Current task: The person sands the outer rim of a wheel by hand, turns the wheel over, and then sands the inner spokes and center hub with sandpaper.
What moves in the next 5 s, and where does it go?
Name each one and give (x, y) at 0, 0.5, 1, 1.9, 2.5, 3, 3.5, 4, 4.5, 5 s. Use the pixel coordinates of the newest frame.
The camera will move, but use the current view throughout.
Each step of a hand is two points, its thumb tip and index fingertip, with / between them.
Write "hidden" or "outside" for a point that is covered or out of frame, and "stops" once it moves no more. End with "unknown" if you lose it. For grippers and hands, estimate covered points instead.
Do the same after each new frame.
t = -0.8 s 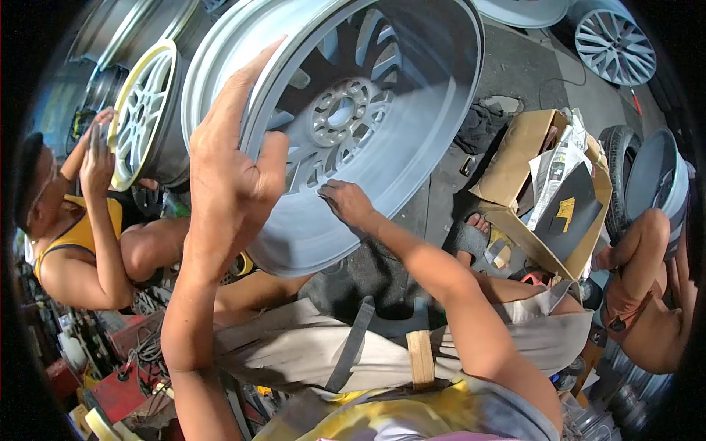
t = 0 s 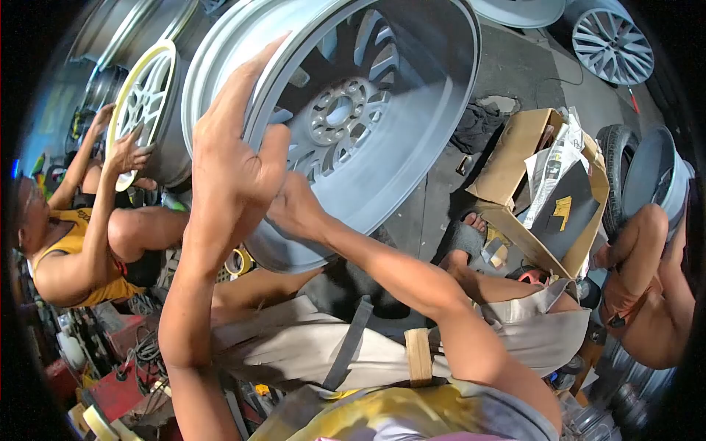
grey primed alloy wheel: (334, 121) (331, 122) (341, 127) (345, 127) (341, 121) (349, 122) (350, 112) stops
small piece of sandpaper: hidden hidden (307, 217) (282, 194) (360, 193) (356, 163) (382, 210) (407, 135) (287, 208) (392, 169)
left hand: (262, 127)/(270, 44) (260, 126)/(278, 45) (267, 120)/(279, 48) (270, 125)/(293, 44) (271, 117)/(285, 37) (283, 115)/(295, 45) (278, 112)/(291, 39) (280, 124)/(296, 47) (278, 96)/(282, 40) (265, 62)/(260, 32)
right hand: (267, 205)/(262, 201) (272, 199)/(264, 195) (311, 224)/(308, 223) (267, 199)/(265, 196) (367, 209)/(359, 192) (364, 155)/(366, 149) (386, 206)/(383, 189) (410, 147)/(408, 133) (288, 218)/(284, 216) (388, 162)/(381, 167)

